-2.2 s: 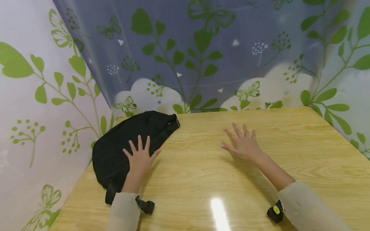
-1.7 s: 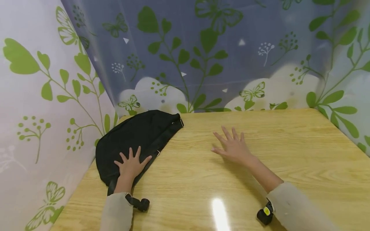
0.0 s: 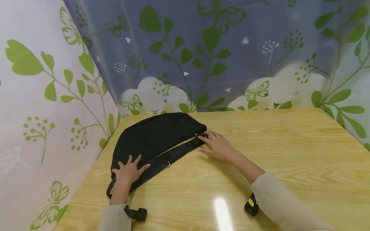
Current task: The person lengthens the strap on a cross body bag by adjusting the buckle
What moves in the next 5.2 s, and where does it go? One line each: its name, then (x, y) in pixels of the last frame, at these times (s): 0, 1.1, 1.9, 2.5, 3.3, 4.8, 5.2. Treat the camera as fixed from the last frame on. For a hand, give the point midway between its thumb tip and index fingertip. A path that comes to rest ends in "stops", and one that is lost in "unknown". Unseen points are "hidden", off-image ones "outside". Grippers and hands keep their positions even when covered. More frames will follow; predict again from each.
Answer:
black cross body bag: (154, 141) (172, 137) (190, 135) (203, 133) (212, 133) (216, 132) (216, 131)
left hand: (147, 158) (154, 155) (170, 149) (181, 146) (187, 144) (231, 145) (252, 149)
right hand: (198, 142) (211, 141) (228, 143) (240, 144) (247, 146) (253, 149) (255, 151)

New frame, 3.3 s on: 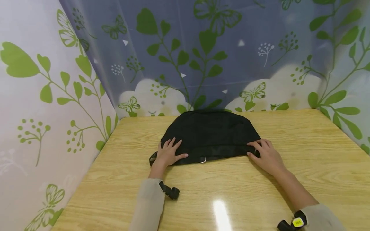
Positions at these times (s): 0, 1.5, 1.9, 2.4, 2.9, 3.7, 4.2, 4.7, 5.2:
left hand: (184, 145) (228, 146) (249, 150) (243, 149) (243, 148) (245, 148) stops
right hand: (244, 148) (250, 150) stops

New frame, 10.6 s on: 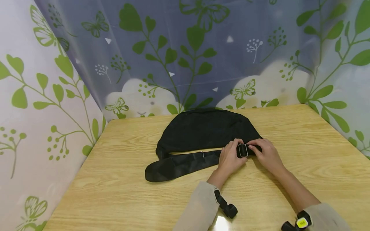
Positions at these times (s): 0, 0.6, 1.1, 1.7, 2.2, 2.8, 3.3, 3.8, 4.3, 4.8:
left hand: (241, 148) (239, 147) (235, 144) (236, 143) (235, 143) (235, 143) (230, 144) (235, 142) (238, 147) (242, 149)

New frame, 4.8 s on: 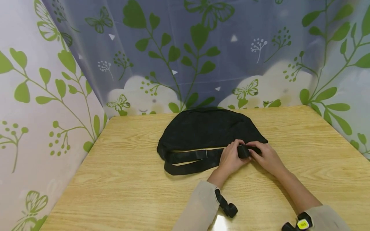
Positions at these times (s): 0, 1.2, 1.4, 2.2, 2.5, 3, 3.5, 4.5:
right hand: (245, 147) (246, 147) (249, 145) (247, 146) (251, 144) (253, 142) (256, 141) (243, 147)

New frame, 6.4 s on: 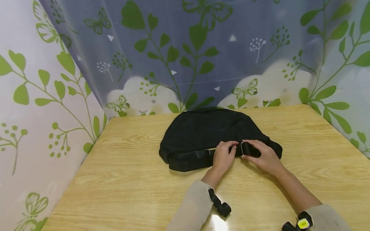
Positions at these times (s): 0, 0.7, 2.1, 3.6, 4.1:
left hand: (234, 143) (233, 142) (235, 143) (240, 150) (241, 150)

